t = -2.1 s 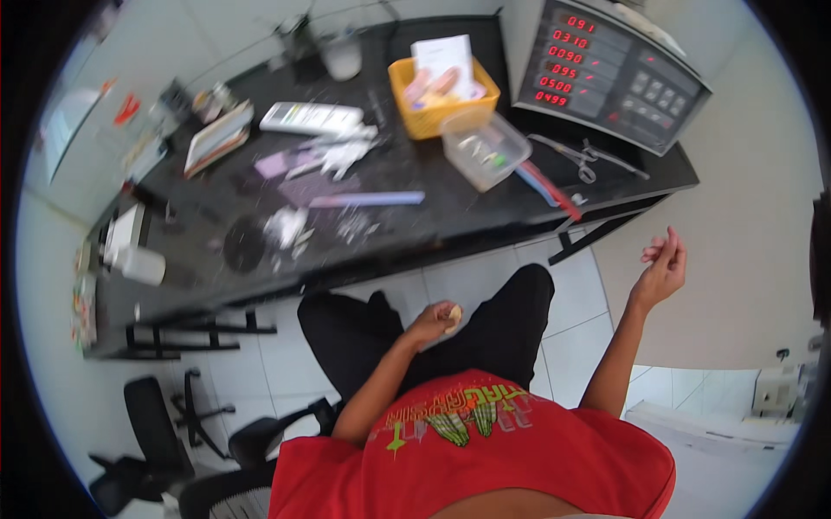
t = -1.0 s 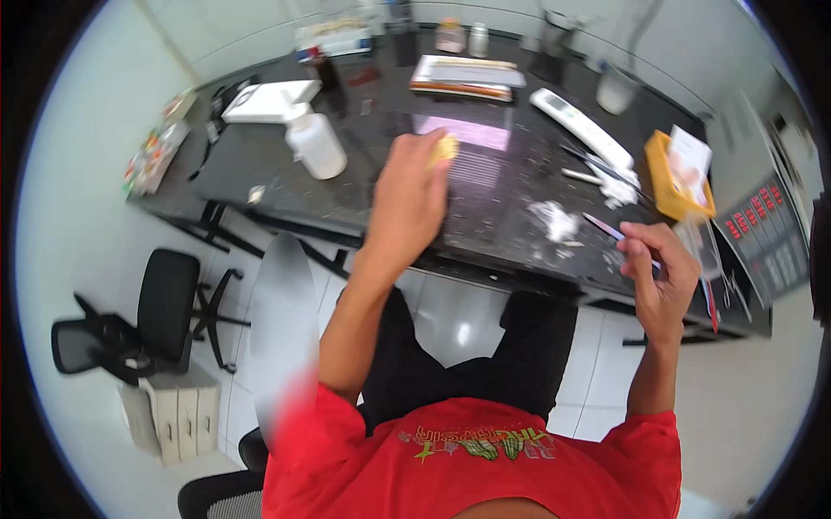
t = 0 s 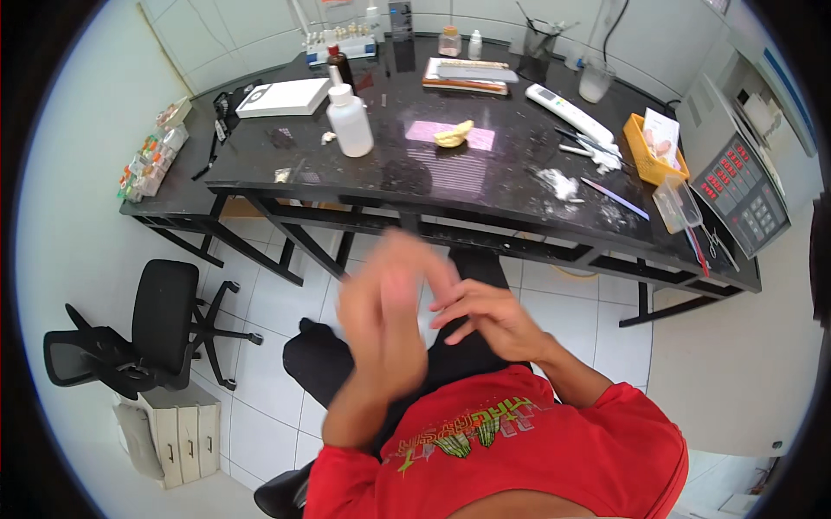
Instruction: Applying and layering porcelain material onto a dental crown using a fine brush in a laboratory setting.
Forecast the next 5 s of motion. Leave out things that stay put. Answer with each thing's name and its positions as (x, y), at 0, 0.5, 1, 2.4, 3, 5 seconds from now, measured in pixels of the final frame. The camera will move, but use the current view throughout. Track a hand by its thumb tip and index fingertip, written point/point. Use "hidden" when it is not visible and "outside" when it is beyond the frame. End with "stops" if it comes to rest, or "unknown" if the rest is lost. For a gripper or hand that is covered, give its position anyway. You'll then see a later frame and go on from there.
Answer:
powder jar with orange flip cap: hidden hidden hidden (163, 157) (159, 146) (407, 165)
left hand: (403, 265)/(435, 289) (204, 289)/(230, 276) (166, 294)/(167, 285) (233, 333)/(232, 333) (237, 327)/(236, 327) (417, 171)/(414, 148)
right hand: (471, 320)/(442, 320) (293, 310)/(282, 315) (237, 267)/(226, 273) (164, 159)/(162, 153) (157, 149)/(156, 139) outside

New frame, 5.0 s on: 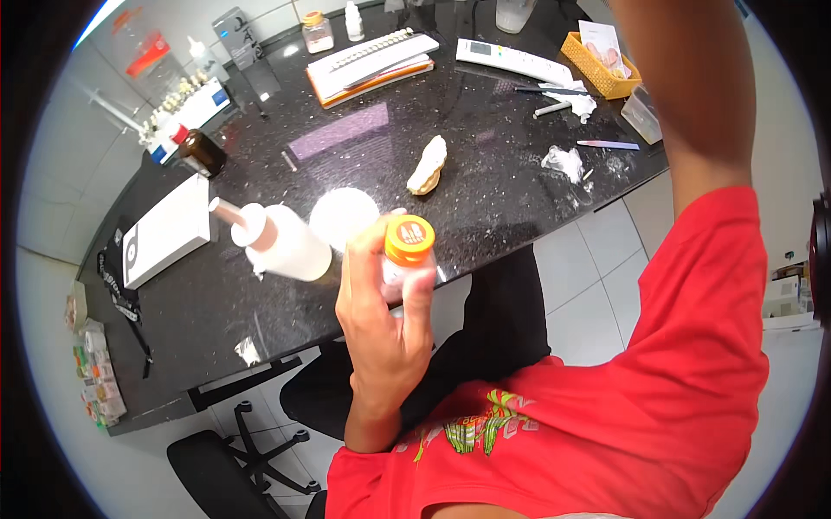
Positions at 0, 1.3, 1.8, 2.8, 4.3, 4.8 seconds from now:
powder jar with orange flip cap: (408, 257) (511, 182) (496, 189) (534, 200) (509, 209) (457, 243)
pink and lavender plastic spatula: (608, 144) outside outside (610, 180) (575, 174) (571, 179)
left hand: (430, 259)/(397, 224) (524, 203)/(491, 168) (523, 213)/(488, 174) (535, 218)/(499, 149) (516, 232)/(463, 164) (473, 253)/(385, 214)
right hand: outside outside outside (641, 180)/(640, 171) (595, 171)/(587, 160) (586, 179)/(579, 168)

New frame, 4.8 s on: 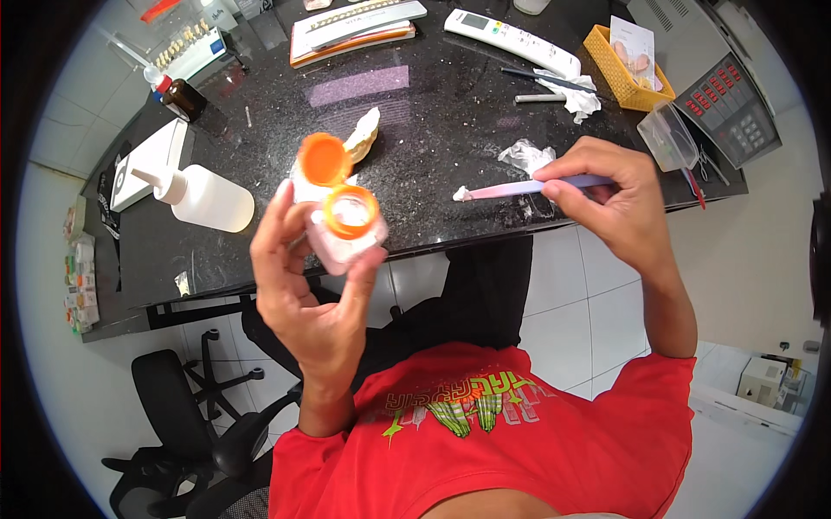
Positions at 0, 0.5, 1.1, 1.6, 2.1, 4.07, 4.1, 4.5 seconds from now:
powder jar with orange flip cap: (348, 230) (295, 124) (305, 118) stops
pink and lavender plastic spatula: (530, 187) (496, 197) outside outside outside (535, 196) (538, 196) (578, 202)
white squeeze bottle with nozzle: (208, 197) (208, 197) (208, 197) (208, 197) (208, 197) (203, 192) (207, 205) (366, 291)
left hand: (378, 244)/(285, 187) (313, 127)/(281, 99) (310, 125)/(289, 105) (324, 198)/(269, 144) (370, 178)/(354, 130) (218, 197)/(184, 171) (224, 216)/(187, 183) (365, 322)/(343, 253)
right hand: (551, 191)/(546, 176) (526, 200)/(522, 188) outside outside outside (560, 212)/(552, 186) (565, 212)/(557, 186) (593, 221)/(582, 207)

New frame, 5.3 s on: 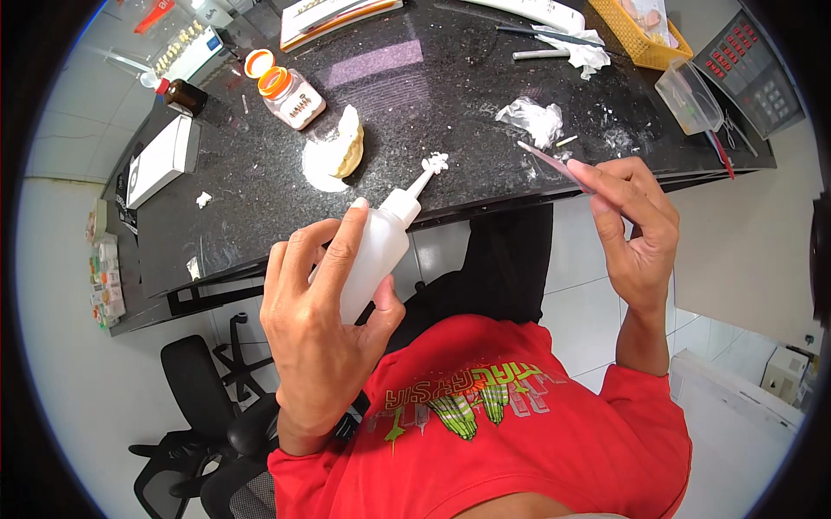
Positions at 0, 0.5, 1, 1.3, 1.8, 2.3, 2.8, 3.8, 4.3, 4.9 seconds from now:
pink and lavender plastic spatula: (561, 169) (544, 171) (480, 186) (467, 183) (491, 171) (478, 177) (492, 163) (493, 179) (486, 185) (486, 188)
white squeeze bottle with nozzle: (374, 253) (375, 252) (270, 239) (219, 184) (212, 172) stops
left hand: (374, 285)/(364, 209) (375, 287)/(365, 212) (294, 265)/(232, 211) (238, 190)/(189, 174) (231, 177)/(182, 170) (324, 187)/(302, 159) (364, 173)/(342, 141) (342, 178)/(334, 141) stops
right hand: (597, 195)/(580, 163) (583, 199)/(564, 165) (533, 216)/(504, 185) (515, 214)/(485, 182) (532, 203)/(507, 171) (523, 205)/(494, 176) (530, 196)/(509, 165) (532, 213)/(505, 182) stops

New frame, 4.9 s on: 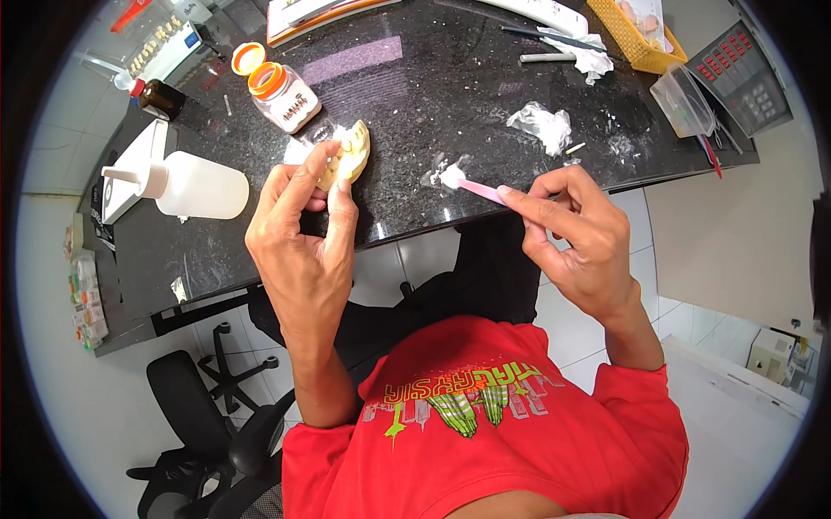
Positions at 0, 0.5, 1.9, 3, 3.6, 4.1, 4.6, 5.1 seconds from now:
yellow plaster dental model: (348, 156) (354, 156) (334, 171) (323, 170) (331, 163) (402, 177) (423, 218) (421, 202)
pink and lavender plastic spatula: (492, 195) (457, 93) (408, 86) stops
fine brush with dark handle: (554, 38) (554, 38) outside (665, 131) (695, 124) (516, 153) (521, 174) (520, 155)
small ivory dental crown: hidden hidden hidden hidden hidden (392, 155) (406, 206) (406, 193)
left hand: (339, 192)/(332, 147) (344, 191)/(336, 149) (331, 216)/(319, 165) (328, 195)/(307, 161) (343, 178)/(320, 153) (421, 213)/(377, 172) (396, 222)/(391, 214) (405, 211)/(391, 194)
right hand: (537, 223)/(514, 194) (496, 108)/(477, 88) outside (639, 101)/(643, 95) (667, 85)/(657, 70) (428, 192)/(398, 101) (441, 229)/(400, 136) (444, 213)/(399, 130)

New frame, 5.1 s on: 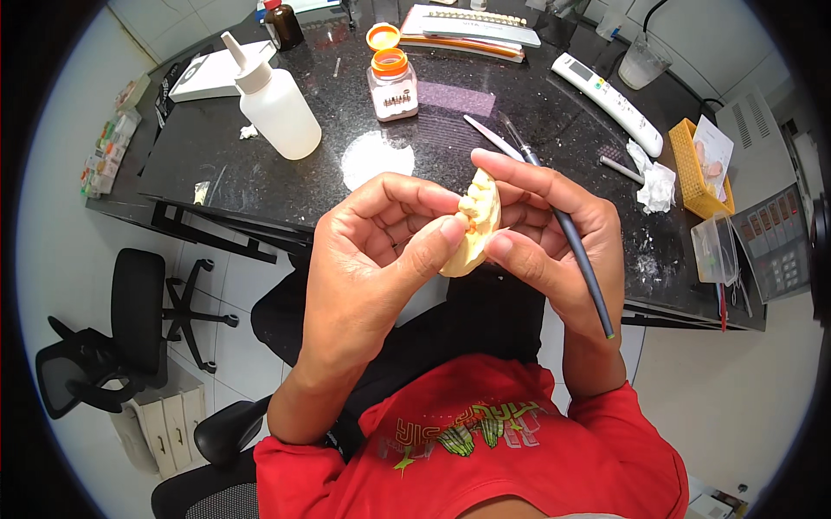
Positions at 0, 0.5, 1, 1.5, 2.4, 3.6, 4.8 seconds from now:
yellow plaster dental model: (475, 222) (459, 212) (472, 175) (455, 175) (463, 176) stops
fine brush with dark handle: (567, 227) (550, 221) (560, 190) (522, 198) (599, 281) (581, 278) (554, 300)
small ivory dental crown: (464, 211) (449, 205) (405, 197) (390, 214) (435, 241) (463, 264) (469, 263)
left hand: (457, 223)/(449, 207) (442, 216)/(432, 203) (395, 210)/(397, 181) (387, 227)/(381, 198) (430, 251)/(419, 233) (455, 267)/(442, 262) (459, 267)/(447, 263)
right hand: (487, 243)/(481, 159) (466, 237)/(463, 153) (483, 188)/(498, 158) (472, 202)/(486, 188) (561, 272)/(568, 259) (555, 275)/(567, 260) (528, 308)/(545, 287)

